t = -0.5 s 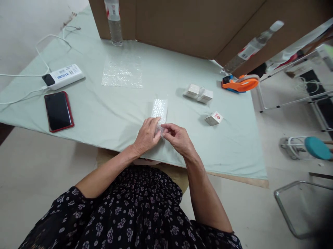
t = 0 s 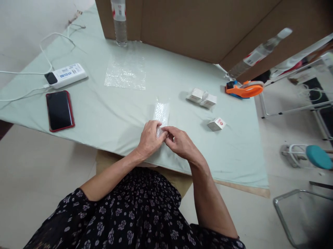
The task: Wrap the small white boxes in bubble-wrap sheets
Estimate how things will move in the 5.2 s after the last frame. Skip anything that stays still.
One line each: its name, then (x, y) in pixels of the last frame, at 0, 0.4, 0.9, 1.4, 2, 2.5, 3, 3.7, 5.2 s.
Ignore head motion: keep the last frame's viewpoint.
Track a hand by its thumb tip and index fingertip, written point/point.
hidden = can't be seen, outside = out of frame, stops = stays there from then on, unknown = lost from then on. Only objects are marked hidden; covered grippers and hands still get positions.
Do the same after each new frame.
clear bubble-wrap sheet: (161, 119) (163, 122) (162, 121) (161, 122) (161, 122) (160, 122) (160, 121) (161, 128) (163, 130)
left hand: (163, 131)/(161, 127) (161, 133)/(162, 126) (163, 133)/(164, 123) (164, 133)/(163, 125) (165, 133)/(166, 128) (165, 133)/(166, 129) (165, 133)/(167, 128) (163, 130)/(153, 118) (164, 130)/(164, 129)
right hand: (167, 138)/(159, 131) (172, 125)/(163, 119) (167, 115)/(161, 118) (164, 114)/(160, 119) (162, 116)/(154, 113) (158, 108)/(164, 109) (158, 107)/(161, 109) (164, 116)/(164, 117) (163, 133)/(162, 126)

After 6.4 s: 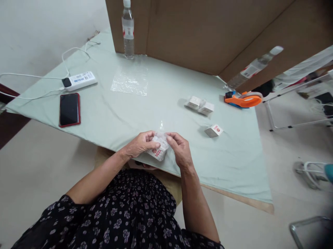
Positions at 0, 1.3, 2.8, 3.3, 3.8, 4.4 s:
small white box with red logo: (157, 150) (157, 145) (157, 144) (157, 143) (157, 140) (159, 140)
left hand: (163, 146)/(161, 139) (160, 145)/(164, 134) (160, 138)/(160, 134) (160, 136)/(161, 132) (160, 129)/(158, 135) (159, 127)/(156, 136)
right hand: (166, 137)/(164, 136) (162, 133)/(161, 133) (165, 128)/(171, 119) (165, 127)/(164, 131) (162, 133)/(159, 135) (161, 137)/(158, 135)

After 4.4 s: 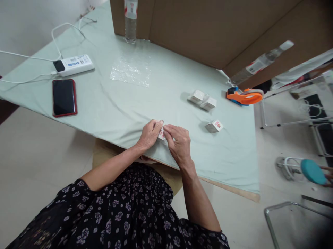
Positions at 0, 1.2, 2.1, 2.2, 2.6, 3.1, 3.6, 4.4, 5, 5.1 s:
small white box with red logo: (162, 134) (162, 133) (173, 135) (173, 136) (170, 137) (168, 140) (171, 140) (179, 99) (189, 91) (189, 91)
clear bubble-wrap sheet: (162, 134) (162, 133) (172, 135) (171, 136) (169, 137) (167, 140) (170, 140) (178, 100) (189, 92) (188, 92)
left hand: (162, 121)/(159, 129) (161, 120)/(159, 129) (167, 142)/(170, 125) (167, 143)/(171, 128) (167, 144)/(169, 131) (165, 147)/(170, 134) (165, 148)/(171, 134) (175, 104)/(176, 95) (185, 93)/(187, 85) (186, 93)/(188, 83)
right hand: (164, 131)/(161, 128) (166, 136)/(162, 130) (170, 143)/(178, 123) (171, 144)/(176, 124) (174, 142)/(173, 137) (174, 140)/(171, 140) (177, 137)/(174, 141) (198, 143)/(194, 144) (196, 146)/(193, 146) (195, 146)/(192, 146)

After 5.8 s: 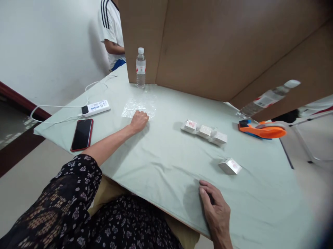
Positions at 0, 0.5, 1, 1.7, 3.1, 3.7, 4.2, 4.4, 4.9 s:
small white box with red logo: (229, 166) (229, 166) (228, 169) (161, 165) (161, 163) (162, 162) (160, 172) (160, 173) (157, 173)
clear bubble-wrap sheet: (139, 108) (154, 147) (162, 161) (162, 159) (161, 158) (163, 152) (163, 160) stops
left hand: (144, 120)/(146, 122) (159, 170)/(159, 175) (164, 197)/(166, 195) (144, 176)/(147, 174) (150, 183)/(155, 176) (159, 160)/(158, 163) (157, 170)/(156, 173) (156, 170)/(156, 173) (154, 168)/(154, 168)
right hand: (201, 190)/(200, 189) (231, 196)/(231, 192) (223, 168)/(230, 163) (159, 170)/(159, 158) (163, 182)/(161, 183) (166, 164)/(167, 166) (163, 173)/(165, 176) (163, 172)/(164, 174) (157, 180)/(152, 172)

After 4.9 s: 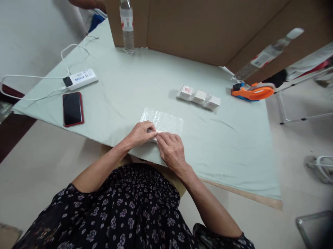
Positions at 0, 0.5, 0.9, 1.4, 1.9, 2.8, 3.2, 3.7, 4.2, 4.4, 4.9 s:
clear bubble-wrap sheet: (162, 125) (162, 126) (162, 126) (164, 126) (164, 125) (164, 126) (164, 125) (169, 127) (170, 126) (170, 127) (171, 132)
left hand: (155, 132)/(154, 133) (144, 128)/(142, 122) (142, 134)/(135, 131) (148, 133)/(141, 133) (147, 137)/(143, 120) (146, 131)/(142, 133) (147, 131)/(143, 127) (153, 132)/(151, 132) (151, 142)/(158, 141) (155, 139)/(159, 138) (157, 140)/(162, 139)
right hand: (159, 141)/(152, 136) (157, 139)/(152, 135) (157, 139)/(154, 135) (158, 139)/(155, 135) (158, 139)/(155, 135) (159, 139)/(154, 135) (158, 139)/(154, 135) (158, 139)/(154, 135) (162, 143)/(158, 142) (163, 144)/(158, 142) (186, 148)/(185, 144)

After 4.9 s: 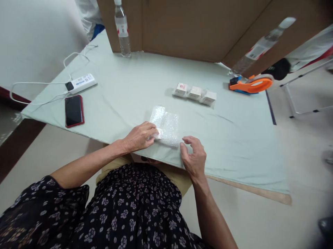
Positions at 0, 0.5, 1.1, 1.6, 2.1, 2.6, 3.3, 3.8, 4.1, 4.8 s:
clear bubble-wrap sheet: (165, 127) (165, 126) (159, 123) (158, 122) (157, 121) (158, 123) (161, 125) stops
left hand: (153, 136)/(157, 135) (154, 136)/(157, 134) (154, 136)/(156, 136) (153, 137)/(158, 136) (153, 138)/(156, 135) (157, 130)/(157, 127) (158, 131)/(163, 130) stops
right hand: (181, 142)/(180, 139) (169, 135)/(180, 129) (162, 127)/(168, 120) (163, 133)/(162, 125) (158, 137)/(159, 122) (167, 130)/(166, 118) (162, 121)/(159, 124) (164, 124)/(160, 123) (168, 118)/(170, 115) (159, 114)/(165, 119)

